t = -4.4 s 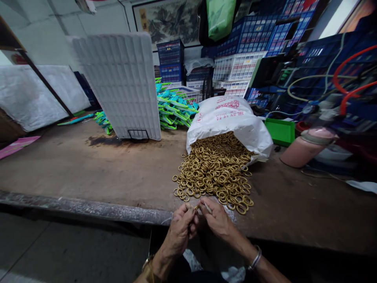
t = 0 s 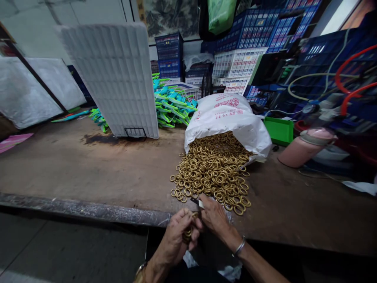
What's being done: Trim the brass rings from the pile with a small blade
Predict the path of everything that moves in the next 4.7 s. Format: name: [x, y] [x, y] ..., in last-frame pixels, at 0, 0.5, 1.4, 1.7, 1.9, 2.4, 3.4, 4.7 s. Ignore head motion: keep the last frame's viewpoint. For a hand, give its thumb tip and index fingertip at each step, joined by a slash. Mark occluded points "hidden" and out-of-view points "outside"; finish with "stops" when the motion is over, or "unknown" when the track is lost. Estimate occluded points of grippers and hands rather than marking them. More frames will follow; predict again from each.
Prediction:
small trimming blade: [199, 203] [185, 193] [200, 209] [200, 210] [200, 210] [201, 205] [198, 212] [190, 196]
bunch of brass rings: [187, 234] [175, 228] hidden hidden hidden hidden hidden [175, 222]
left hand: [190, 215]/[193, 223] [175, 210]/[179, 214] [188, 204]/[187, 210] [187, 203]/[186, 207] [188, 205]/[188, 207] [189, 207]/[187, 215] [189, 206]/[188, 215] [177, 204]/[179, 209]
right hand: [206, 208]/[199, 204] [192, 197]/[190, 191] [195, 209]/[195, 210] [193, 210]/[195, 213] [192, 210]/[194, 214] [192, 205]/[193, 211] [200, 213]/[195, 215] [199, 199]/[194, 196]

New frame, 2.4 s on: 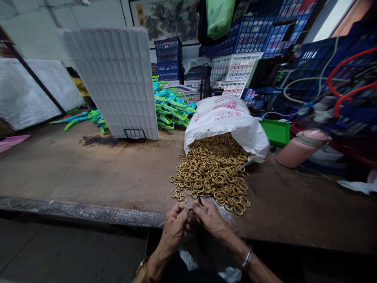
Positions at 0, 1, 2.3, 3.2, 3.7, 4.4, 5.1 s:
small trimming blade: [202, 206] [199, 213] [191, 197] [206, 192] [204, 200] [197, 214] [208, 201]
bunch of brass rings: hidden hidden [176, 222] hidden hidden hidden [184, 234]
brass ring: hidden hidden hidden [196, 197] [194, 205] [189, 210] [190, 219]
left hand: [190, 207]/[188, 215] [190, 207]/[189, 216] [178, 205]/[180, 210] [196, 195]/[196, 200] [194, 203]/[193, 211] [189, 207]/[189, 213] [187, 212]/[190, 221]
right hand: [193, 206]/[194, 211] [201, 214]/[196, 216] [199, 200]/[194, 197] [197, 192]/[200, 199] [195, 200]/[198, 205] [203, 220]/[194, 216] [209, 202]/[209, 201]

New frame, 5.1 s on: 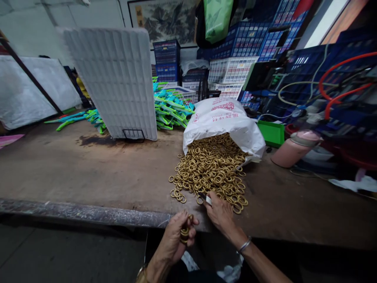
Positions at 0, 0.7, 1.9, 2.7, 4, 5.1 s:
small trimming blade: [207, 200] [204, 204] [205, 206] [197, 213] [213, 196] [210, 205]
bunch of brass rings: [184, 233] [185, 223] hidden hidden hidden hidden
brass ring: hidden [200, 206] [194, 209] [191, 212] hidden hidden
brass ring: hidden hidden hidden hidden [207, 194] [200, 207]
left hand: [187, 211]/[190, 220] [190, 204]/[188, 208] [193, 208]/[193, 217] [193, 208]/[191, 217] [220, 254]/[219, 260] [200, 207]/[200, 217]
right hand: [208, 201]/[208, 200] [205, 205]/[201, 204] [196, 204]/[199, 211] [208, 221]/[198, 215] [208, 194]/[207, 198] [201, 204]/[204, 210]

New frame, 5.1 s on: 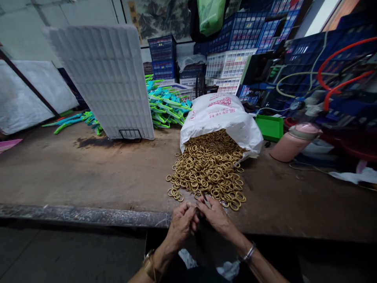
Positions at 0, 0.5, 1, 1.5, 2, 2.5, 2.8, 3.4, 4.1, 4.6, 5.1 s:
small trimming blade: [207, 203] [205, 207] [196, 204] [175, 195] [177, 194] [197, 184] [198, 185] [180, 193] [194, 196] [195, 200] [197, 206]
brass ring: [197, 205] [194, 207] [189, 211] [171, 215] hidden hidden hidden hidden hidden hidden hidden
brass ring: hidden hidden hidden hidden hidden hidden hidden hidden [180, 196] [184, 203] [188, 211]
left hand: [196, 205]/[196, 216] [190, 205]/[192, 212] [189, 209]/[190, 218] [171, 212]/[173, 215] [173, 208]/[173, 214] [173, 205]/[172, 211] [174, 202]/[173, 208] [165, 199]/[164, 208] [176, 197]/[177, 197] [185, 205]/[186, 212] [190, 213]/[187, 219]
right hand: [197, 202]/[200, 208] [199, 204]/[198, 211] [205, 212]/[198, 208] [182, 200]/[176, 193] [186, 198]/[180, 194] [190, 178]/[187, 185] [194, 177]/[190, 184] [186, 196]/[182, 194] [184, 195]/[187, 203] [186, 199]/[190, 210] [190, 206]/[192, 214]

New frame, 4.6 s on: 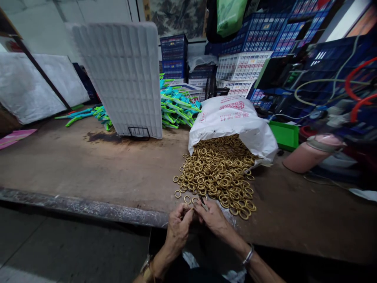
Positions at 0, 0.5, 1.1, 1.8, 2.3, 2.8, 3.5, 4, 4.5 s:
small trimming blade: [204, 204] [206, 211] [203, 217] [203, 210] [186, 203] [206, 205] [207, 208] [206, 210] [199, 216]
brass ring: [193, 207] [197, 215] [196, 217] [197, 224] hidden hidden hidden hidden hidden
left hand: [195, 209]/[195, 216] [199, 217]/[196, 224] [196, 215]/[195, 223] [195, 223]/[193, 232] [170, 212]/[173, 216] [187, 209]/[188, 207] [197, 213]/[197, 222] [195, 212]/[196, 227] [195, 212]/[193, 221]
right hand: [195, 203]/[199, 214] [199, 210]/[200, 218] [207, 221]/[200, 219] [210, 218]/[203, 211] [195, 207]/[189, 200] [195, 206]/[199, 212] [199, 209]/[201, 215] [197, 210]/[200, 215] [204, 223]/[198, 222]

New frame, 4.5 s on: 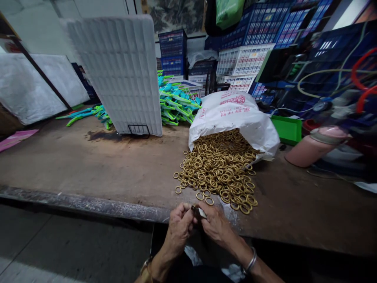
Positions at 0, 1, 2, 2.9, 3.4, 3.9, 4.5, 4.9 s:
small trimming blade: [200, 211] [178, 190] [198, 211] [224, 212] [213, 222] [214, 201] [212, 201] [220, 206]
bunch of brass rings: hidden [162, 228] hidden hidden hidden [200, 242] [193, 232] hidden
brass ring: [193, 208] [165, 215] hidden hidden hidden hidden hidden hidden
brass ring: hidden hidden [190, 210] [213, 218] [211, 220] [208, 223] hidden hidden
brass ring: hidden hidden hidden [211, 201] [211, 201] [211, 201] [210, 206] [212, 218]
left hand: [195, 207]/[193, 216] [164, 210]/[166, 213] [189, 209]/[189, 215] [213, 218]/[212, 228] [212, 218]/[208, 225] [204, 220]/[207, 231] [197, 212]/[196, 218] [209, 216]/[209, 214]
right hand: [204, 218]/[199, 218] [181, 192]/[184, 189] [196, 213]/[195, 213] [215, 211]/[215, 220] [220, 231]/[209, 224] [219, 208]/[215, 204] [214, 204]/[213, 205] [210, 214]/[213, 217]

